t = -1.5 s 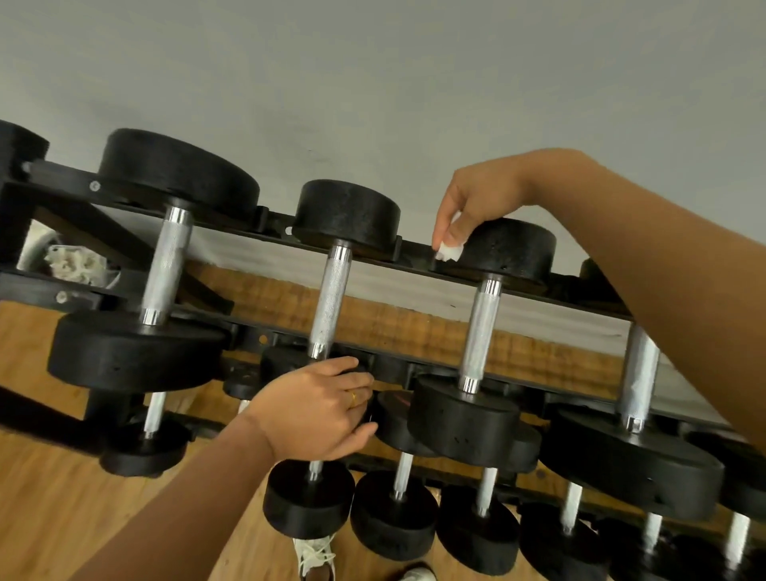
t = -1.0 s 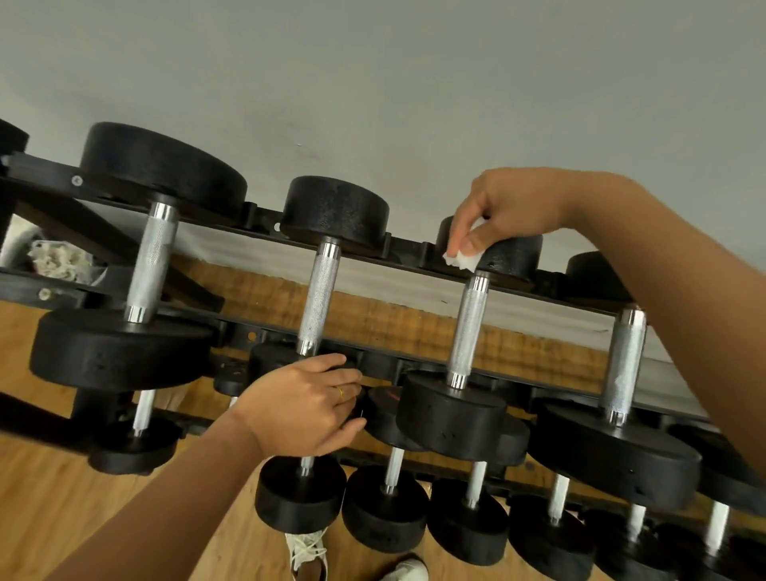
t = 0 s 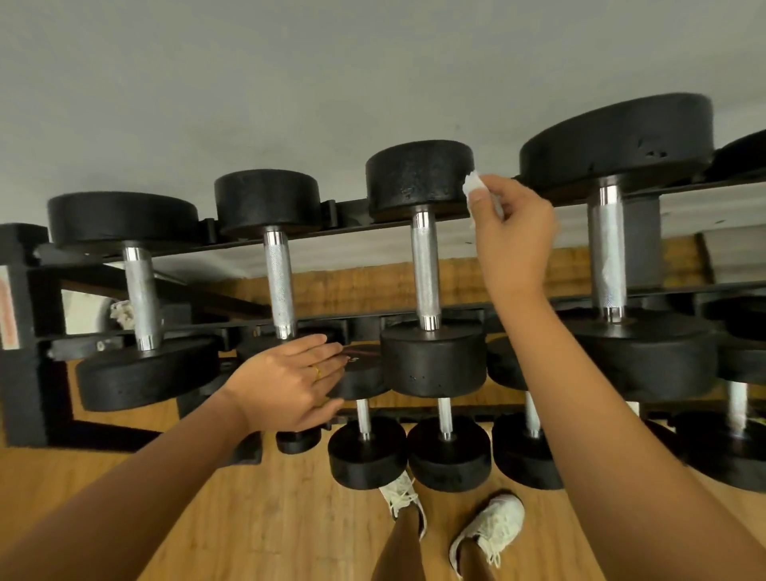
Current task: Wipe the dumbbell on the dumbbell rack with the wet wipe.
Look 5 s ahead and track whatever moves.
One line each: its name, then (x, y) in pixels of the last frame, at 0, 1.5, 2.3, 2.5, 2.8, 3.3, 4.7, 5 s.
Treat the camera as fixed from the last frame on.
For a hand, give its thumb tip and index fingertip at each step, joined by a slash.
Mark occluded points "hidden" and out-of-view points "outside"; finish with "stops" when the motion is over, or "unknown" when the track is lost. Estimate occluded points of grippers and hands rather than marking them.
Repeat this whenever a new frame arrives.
white wet wipe: (476, 189) (446, 246) (445, 250) (449, 293) (450, 310) (442, 238) (443, 317) (446, 250)
right hand: (476, 191)/(481, 175) (440, 235)/(440, 223) (440, 244)/(438, 230) (443, 288)/(439, 273) (442, 303)/(440, 288) (442, 235)/(444, 222) (437, 308)/(434, 303) (447, 244)/(450, 227)

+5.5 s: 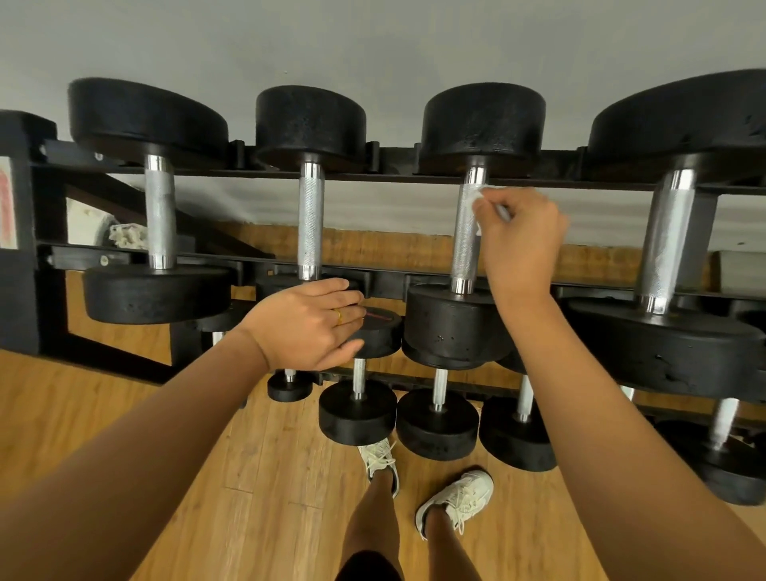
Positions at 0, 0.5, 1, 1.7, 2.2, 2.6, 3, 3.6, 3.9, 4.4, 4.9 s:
white wet wipe: (483, 207) (482, 223) (466, 276) (468, 206) (453, 236) (448, 256) (455, 208) (454, 214) (457, 204) (458, 221) (457, 246)
right hand: (481, 197)/(482, 191) (480, 207)/(479, 201) (469, 276)/(470, 268) (472, 216)/(468, 199) (464, 245)/(452, 232) (485, 276)/(448, 259) (491, 211)/(461, 202) (505, 229)/(456, 219) (508, 217)/(456, 208) (503, 229)/(453, 223) (505, 243)/(455, 242)

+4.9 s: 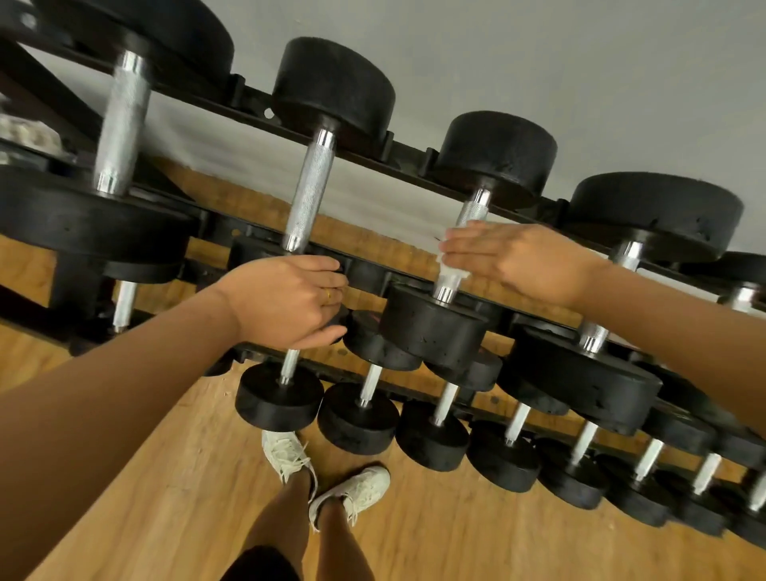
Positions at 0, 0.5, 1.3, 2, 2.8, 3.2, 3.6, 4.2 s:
white wet wipe: (449, 256) (462, 225) (433, 274) (452, 231) (452, 216) (436, 262) (432, 248) (485, 339)
left hand: (346, 324)/(325, 296) (337, 289)/(341, 259) (330, 278)/(330, 245) (325, 272)/(331, 236) (324, 273)/(332, 233) (325, 273)/(333, 235) (327, 279)/(336, 246) (330, 314)/(346, 283)
right hand: (491, 265)/(449, 253) (505, 251)/(460, 224) (472, 295)/(435, 289) (470, 245)/(433, 245) (489, 242)/(447, 229) (460, 284)/(429, 276) (448, 257)/(435, 235) (492, 352)/(495, 324)

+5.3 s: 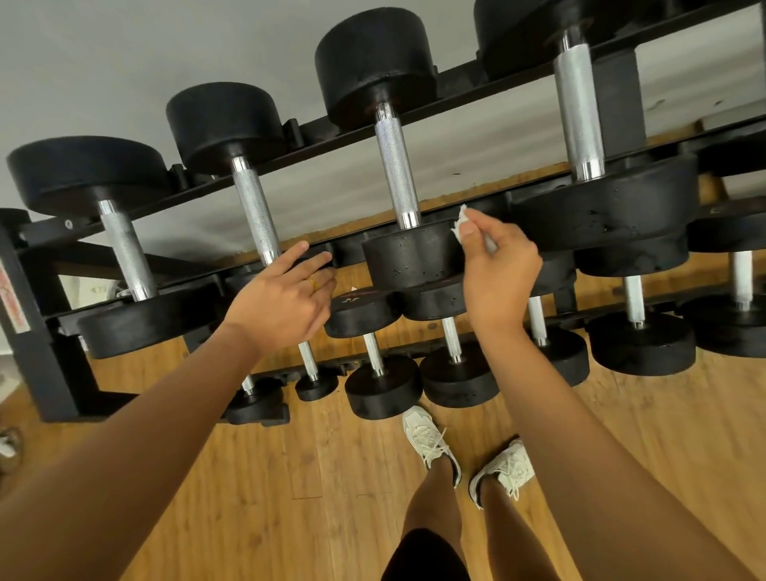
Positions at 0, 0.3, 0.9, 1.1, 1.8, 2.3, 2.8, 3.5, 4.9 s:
white wet wipe: (464, 228) (458, 228) (448, 267) (443, 235) (436, 239) (421, 245) (408, 277) (377, 254) (376, 293)
left hand: (326, 294)/(324, 272) (328, 292)/(326, 272) (332, 294)/(326, 276) (332, 295)/(327, 278) (332, 293)/(328, 279) (332, 306)/(327, 287) (327, 310)/(326, 292) (325, 304)/(324, 289) (324, 302)/(324, 287)
right hand: (466, 225)/(471, 208) (456, 227)/(459, 205) (445, 270)/(448, 249) (441, 235)/(441, 217) (435, 238)/(438, 222) (419, 246)/(425, 230) (412, 281)/(415, 275) (375, 249)/(369, 247) (370, 284)/(358, 285)

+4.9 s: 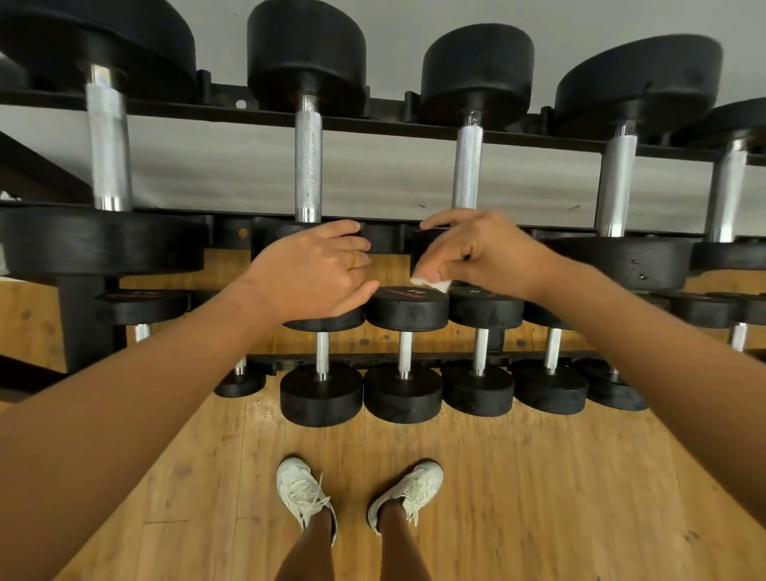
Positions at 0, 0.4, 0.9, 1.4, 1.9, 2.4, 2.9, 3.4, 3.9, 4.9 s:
white wet wipe: (432, 284) (509, 266) (514, 272) (523, 262) (523, 267) (686, 223) (728, 136) (728, 77) (715, 89) (691, 116)
left hand: (376, 280)/(359, 265) (378, 280)/(363, 268) (374, 280)/(364, 264) (371, 279)/(366, 262) (477, 268)/(473, 215) (525, 266)/(520, 231) (530, 283)/(513, 264) stops
right hand: (427, 274)/(414, 272) (513, 267)/(515, 251) (523, 263)/(521, 255) (524, 265)/(528, 245) (523, 260)/(520, 245) (697, 213)/(687, 195) (736, 124)/(741, 110) (735, 76)/(728, 67) (718, 84)/(708, 75) (693, 119)/(686, 109)

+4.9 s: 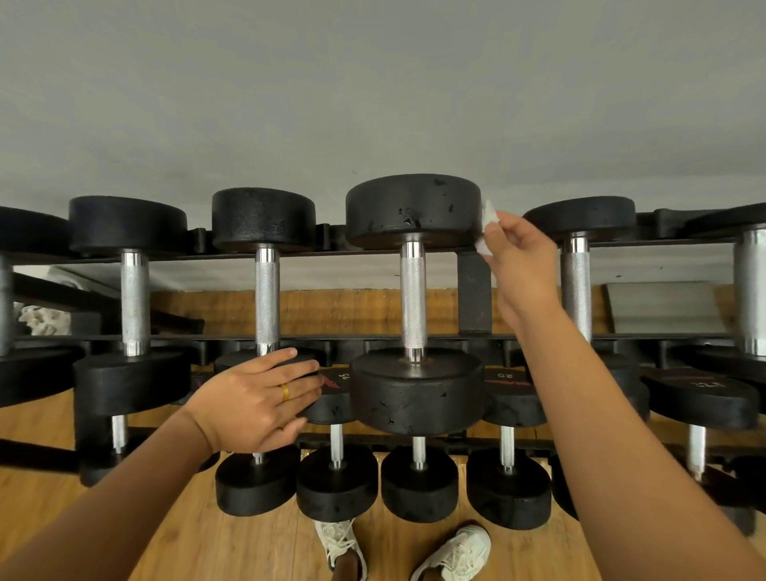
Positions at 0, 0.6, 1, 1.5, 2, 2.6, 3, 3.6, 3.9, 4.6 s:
white wet wipe: (487, 226) (486, 207) (478, 203) (463, 216) (443, 177) (412, 188) (370, 197) (339, 226) (360, 221) (380, 217)
right hand: (488, 229)/(482, 219) (487, 205)/(490, 191) (477, 203)/(481, 186) (464, 216)/(468, 197) (444, 176)/(440, 160) (421, 185)/(404, 181) (369, 190)/(352, 195) (329, 220)/(323, 230) (351, 220)/(334, 228) (388, 208)/(372, 200)

